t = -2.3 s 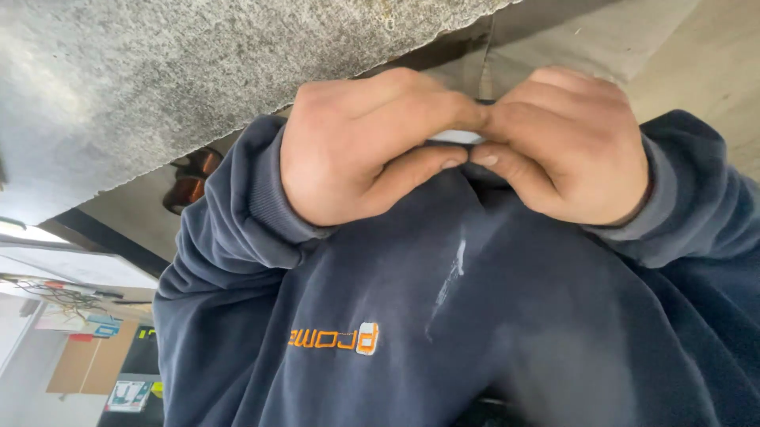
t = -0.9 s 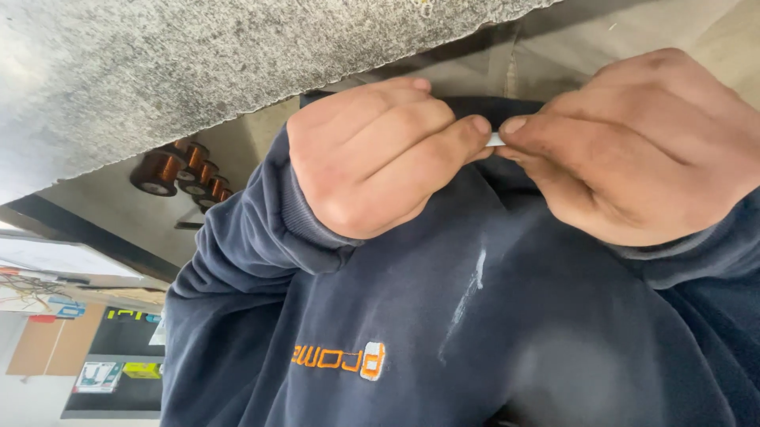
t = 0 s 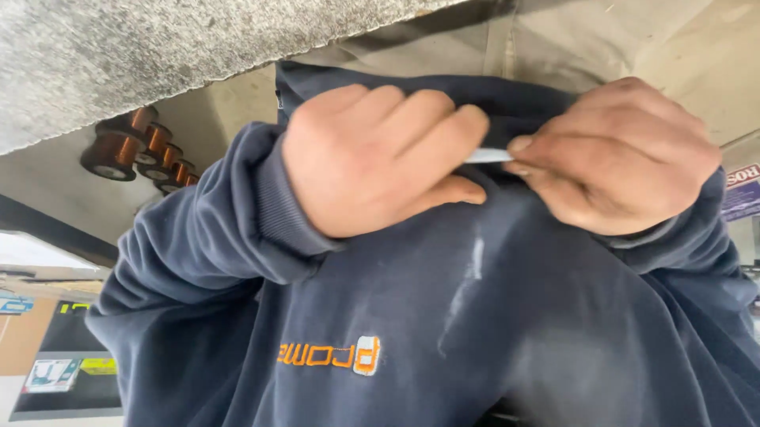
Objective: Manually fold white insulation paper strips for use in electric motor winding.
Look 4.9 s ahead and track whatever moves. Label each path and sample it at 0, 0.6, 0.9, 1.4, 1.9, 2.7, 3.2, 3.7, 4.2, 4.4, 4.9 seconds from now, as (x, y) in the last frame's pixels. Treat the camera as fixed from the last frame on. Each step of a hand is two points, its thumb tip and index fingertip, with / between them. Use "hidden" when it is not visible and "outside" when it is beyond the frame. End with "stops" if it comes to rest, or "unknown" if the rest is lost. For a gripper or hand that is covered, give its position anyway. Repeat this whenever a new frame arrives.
white insulation paper strip: (487, 155) (471, 192) (466, 196) (482, 174) (503, 159) hidden hidden hidden hidden hidden hidden
white insulation paper strip: hidden hidden hidden hidden hidden hidden (388, 108) (422, 169) (443, 135) (446, 121) (454, 117)
left hand: (475, 191)/(473, 120) (462, 159)/(430, 161) (441, 178)/(402, 175) (432, 184)/(402, 163) (416, 175)/(478, 146) (335, 35)/outside (356, 146)/(368, 124) (390, 165)/(406, 123) (411, 153)/(428, 117) (410, 143)/(419, 99) (426, 155)/(443, 107)
right hand: (518, 153)/(524, 140) (480, 194)/(496, 173) (502, 197)/(521, 169) (519, 179)/(558, 132) (512, 165)/(533, 146) unknown

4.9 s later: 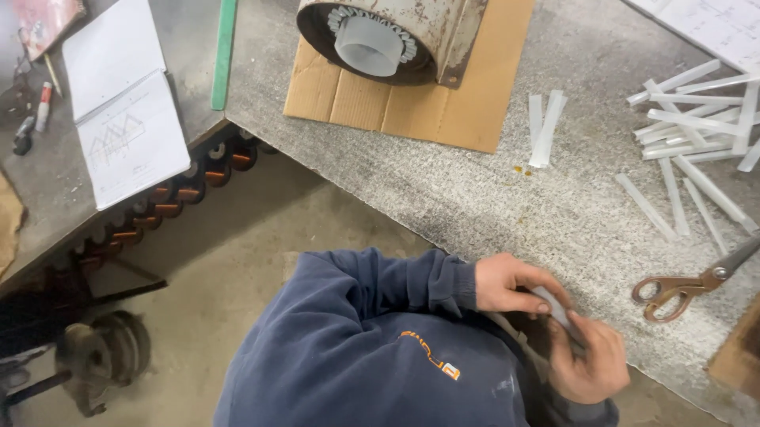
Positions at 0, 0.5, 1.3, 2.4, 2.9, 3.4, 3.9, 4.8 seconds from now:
white insulation paper strip: (558, 311) (594, 296) (594, 319) (595, 317) (564, 321) (565, 340) (634, 352) (609, 326)
left hand: (544, 310)/(565, 300) (581, 291)/(597, 284) (586, 302)/(594, 294) (582, 311)/(600, 307) (542, 311)/(543, 300) (531, 315)/(532, 302) (594, 360)/(587, 340) (598, 326)/(611, 314)
right hand: (555, 320)/(575, 315) (607, 303)/(622, 295) (593, 332)/(615, 329) (593, 323)/(607, 316) (580, 325)/(583, 316) (586, 359)/(602, 351) (635, 357)/(631, 347) (607, 337)/(624, 336)

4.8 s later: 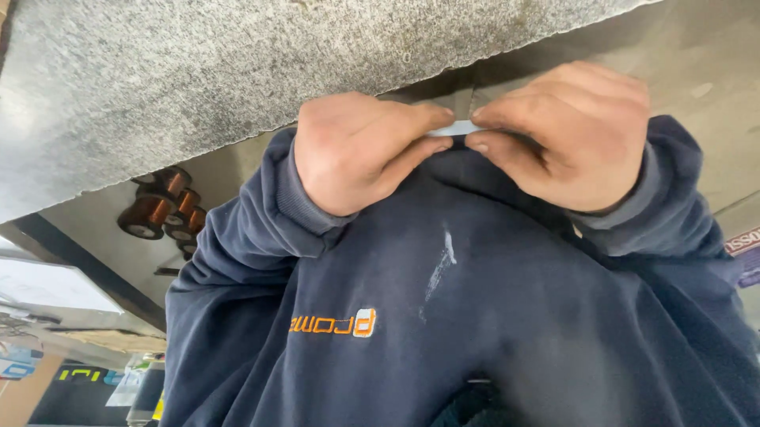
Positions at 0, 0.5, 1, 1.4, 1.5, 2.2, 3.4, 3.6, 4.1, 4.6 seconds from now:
white insulation paper strip: (458, 128) (446, 126) (437, 134) (434, 155) (434, 154) (423, 139) (401, 182) (387, 167) hidden hidden
white insulation paper strip: hidden hidden hidden hidden hidden hidden hidden hidden outside (300, 72)
left hand: (446, 142)/(443, 114) (439, 140)/(435, 112) (430, 142)/(422, 125) (407, 162)/(396, 147) (397, 163)/(386, 151) (382, 156)/(361, 137) (374, 209)/(368, 182) (365, 186)/(353, 167) outside (222, 116)/(175, 107)
right hand: (471, 137)/(486, 123) (457, 128)/(460, 110) (455, 125)/(460, 119) (468, 147)/(472, 135) (472, 147)/(477, 135) (457, 149)/(498, 85) (432, 165)/(421, 162) (420, 149)/(401, 152) outside (487, 135)/(531, 111)

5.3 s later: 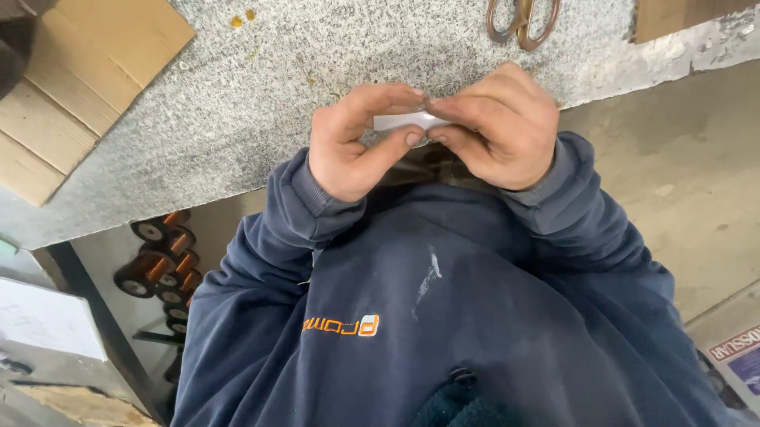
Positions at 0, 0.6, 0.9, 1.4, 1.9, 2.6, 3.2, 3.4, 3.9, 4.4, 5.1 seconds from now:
white insulation paper strip: (422, 121) (429, 129) (423, 133) (422, 133) (422, 138) (451, 117) (433, 117) (435, 112) (437, 110) (432, 120) (435, 134)
left hand: (412, 133)/(412, 94) (420, 136)/(419, 118) (409, 139)/(407, 124) (384, 126)/(374, 115) (386, 131)/(365, 121) (437, 159)/(414, 142) (422, 121)/(425, 100) (426, 124)/(424, 101) (424, 117)/(425, 99) (419, 127)/(417, 110) (405, 138)/(389, 125)
right hand: (429, 132)/(437, 106) (439, 123)/(444, 113) (438, 129)/(437, 120) (461, 132)/(467, 126) (461, 147)/(490, 133) (459, 123)/(455, 106) (441, 127)/(449, 99) (443, 120)/(448, 92) (443, 114)/(449, 94) (442, 120)/(447, 108) (477, 132)/(483, 119)

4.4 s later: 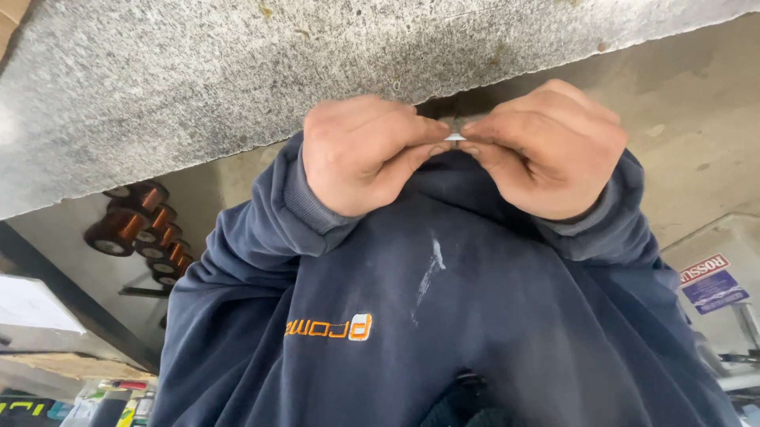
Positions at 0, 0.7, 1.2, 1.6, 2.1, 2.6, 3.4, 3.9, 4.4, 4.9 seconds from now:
white insulation paper strip: (455, 138) (458, 155) (434, 144) (427, 155) hidden hidden hidden hidden hidden hidden
white insulation paper strip: hidden hidden hidden hidden outside (195, 45) (474, 144) (455, 150) (454, 165) (481, 186)
left hand: (437, 145)/(436, 127) (419, 162)/(399, 149) (412, 159)/(401, 129) (389, 167)/(403, 156) outside (130, 80)/(108, 44) (429, 140)/(409, 105) (436, 157)/(438, 139) (438, 175)/(436, 164) (442, 189)/(445, 185)
right hand: (466, 133)/(477, 124) (510, 146)/(522, 133) (461, 154)/(474, 128) (447, 147)/(448, 140) (476, 19)/outside (473, 169)/(495, 158) (473, 165)/(502, 139) (463, 148)/(479, 135) (467, 154)/(478, 150) (497, 178)/(522, 169)

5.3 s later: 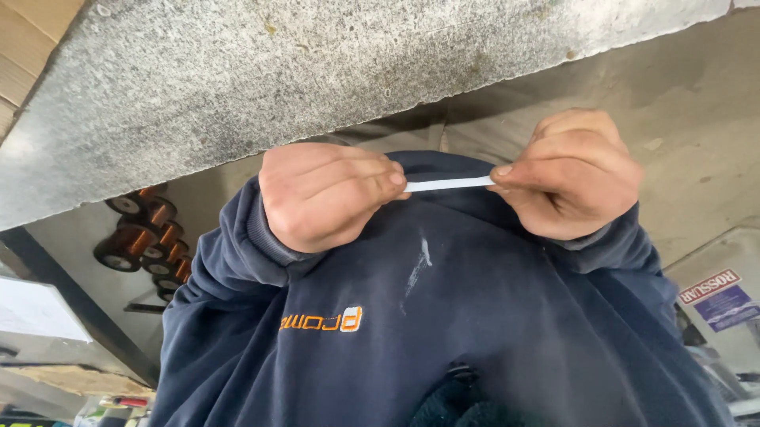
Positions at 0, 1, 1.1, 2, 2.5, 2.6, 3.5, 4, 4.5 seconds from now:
white insulation paper strip: (449, 184) (446, 177) (442, 187) (405, 179) (418, 169) (386, 141) (424, 153) (436, 146) (424, 146)
left hand: (396, 187)/(394, 180) (417, 172)/(406, 157) (412, 173)/(393, 166) (375, 181)/(376, 174) (365, 185)/(357, 178) (352, 172)/(342, 160) (425, 166)/(433, 138) (424, 159)/(421, 140) (415, 158)/(411, 138)
right hand: (487, 174)/(505, 165) (482, 175)/(500, 165) (480, 185)/(495, 173) (411, 173)/(415, 165) (573, 115)/(580, 123) (583, 121)/(605, 121) (452, 156)/(447, 141) (441, 149)/(453, 132) (456, 150)/(444, 135)

